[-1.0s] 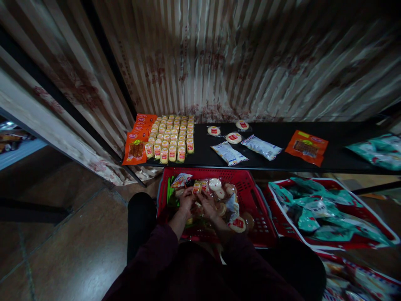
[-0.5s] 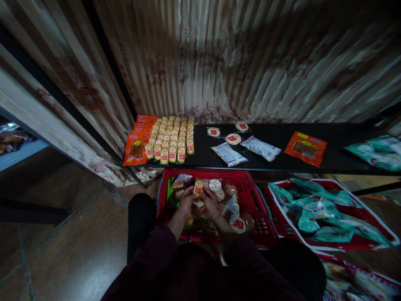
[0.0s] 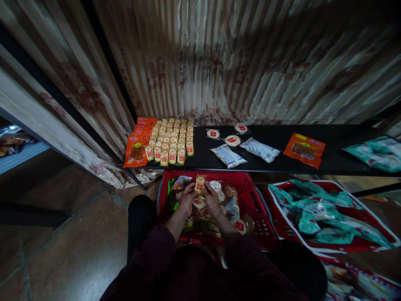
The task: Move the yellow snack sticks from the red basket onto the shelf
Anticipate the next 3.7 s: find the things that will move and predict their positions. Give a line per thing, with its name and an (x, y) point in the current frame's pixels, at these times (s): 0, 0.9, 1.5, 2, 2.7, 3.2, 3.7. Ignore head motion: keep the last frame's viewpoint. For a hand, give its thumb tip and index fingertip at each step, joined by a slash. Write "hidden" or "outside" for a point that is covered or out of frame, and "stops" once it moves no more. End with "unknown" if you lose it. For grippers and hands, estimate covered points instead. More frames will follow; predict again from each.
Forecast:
yellow snack stick with red label: (199, 185) (198, 169) (195, 157) (193, 154) stops
left hand: (200, 193)/(197, 184) (194, 178)/(194, 174) (190, 168)/(193, 161) (191, 169)/(193, 159) stops
right hand: (203, 187)/(202, 182) (198, 174)/(198, 168) (196, 161)/(197, 155) (194, 158)/(196, 154) (194, 159)/(194, 153) (193, 159)/(193, 154) (194, 160)/(196, 156)

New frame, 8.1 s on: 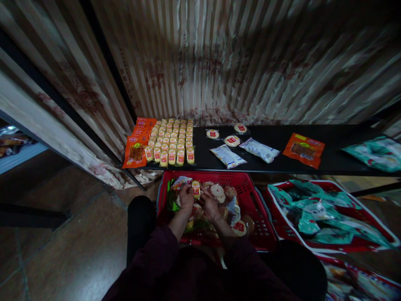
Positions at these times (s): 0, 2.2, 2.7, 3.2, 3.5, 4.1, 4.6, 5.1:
yellow snack stick with red label: (196, 190) (194, 191) (193, 190) (193, 191) (196, 190) (198, 185) (195, 173) (192, 159)
left hand: (191, 190)/(193, 186) (194, 192)/(193, 190) (194, 189)/(193, 189) (193, 190)/(192, 189) (197, 191)/(194, 189) (197, 188)/(193, 186) (192, 178)/(192, 173) (189, 167)/(189, 158)
right hand: (200, 193)/(199, 185) (200, 192)/(201, 185) (198, 193)/(198, 187) (200, 193)/(198, 190) (201, 192)/(200, 189) (199, 190)/(198, 188) (196, 178)/(196, 172) (193, 162)/(194, 158)

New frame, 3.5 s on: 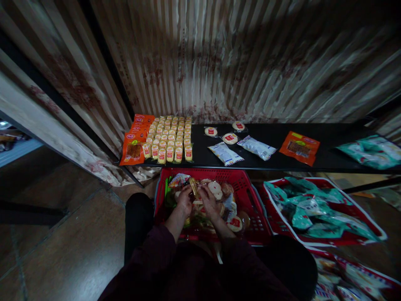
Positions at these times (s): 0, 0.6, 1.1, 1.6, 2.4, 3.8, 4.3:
yellow snack stick with red label: (194, 186) (196, 182) (193, 170) (190, 156) (189, 154) stops
left hand: (195, 187)/(192, 186) (194, 184)/(190, 182) (190, 175)/(190, 170) (187, 164)/(187, 155) stops
right hand: (199, 188)/(197, 186) (196, 187)/(196, 185) (194, 175)/(194, 169) (191, 159)/(192, 155) (191, 159)/(191, 155) (191, 153)/(192, 149) (189, 152)/(193, 147)

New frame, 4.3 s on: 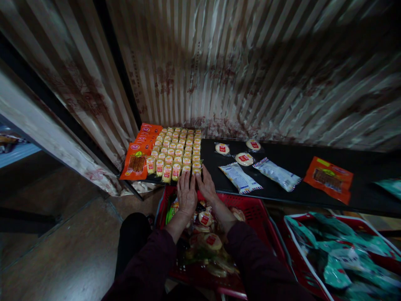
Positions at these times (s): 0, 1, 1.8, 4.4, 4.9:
left hand: (193, 185)/(195, 175) (191, 185)/(192, 175) (197, 206)/(200, 196) (210, 221)/(207, 222) unknown
right hand: (198, 173)/(201, 165) (196, 176)/(201, 168) (204, 198)/(205, 188) unknown

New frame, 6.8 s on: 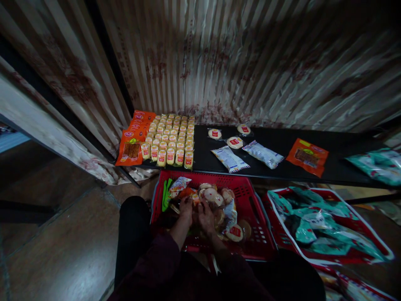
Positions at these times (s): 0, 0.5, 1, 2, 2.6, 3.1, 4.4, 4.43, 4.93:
yellow snack stick with red label: (195, 201) (199, 190) (200, 185) (202, 184) stops
left hand: (192, 197)/(191, 197) (192, 190)/(194, 189) (199, 190)/(199, 185) (197, 190)/(198, 185) (198, 189)/(200, 185) (202, 186)/(202, 185) (199, 184)/(200, 186) (199, 184)/(200, 187) (201, 187)/(203, 187)
right hand: (200, 204)/(198, 200) (202, 196)/(202, 192) (205, 192)/(205, 188) (206, 191)/(206, 184) (207, 191)/(208, 182) (209, 191)/(206, 182) (212, 192)/(207, 185) stops

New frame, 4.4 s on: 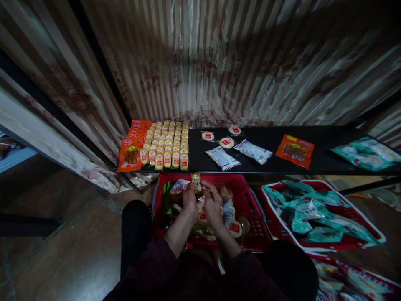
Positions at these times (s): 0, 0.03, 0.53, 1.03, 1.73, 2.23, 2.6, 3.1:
yellow snack stick with red label: (196, 182) (196, 182) (198, 182) (198, 181) (197, 179) (200, 180) (199, 178) (199, 168)
left hand: (194, 183)/(195, 186) (194, 183)/(195, 186) (196, 186)/(198, 186) (195, 184)/(198, 183) (199, 182)/(194, 183) (196, 183)/(196, 182) (196, 183)/(196, 180) (196, 176)/(198, 171)
right hand: (206, 190)/(201, 184) (206, 189)/(201, 184) (205, 189)/(200, 183) (203, 188)/(200, 180) (202, 186)/(200, 182) (200, 186)/(199, 183) (200, 183)/(200, 179) (200, 174)/(200, 169)

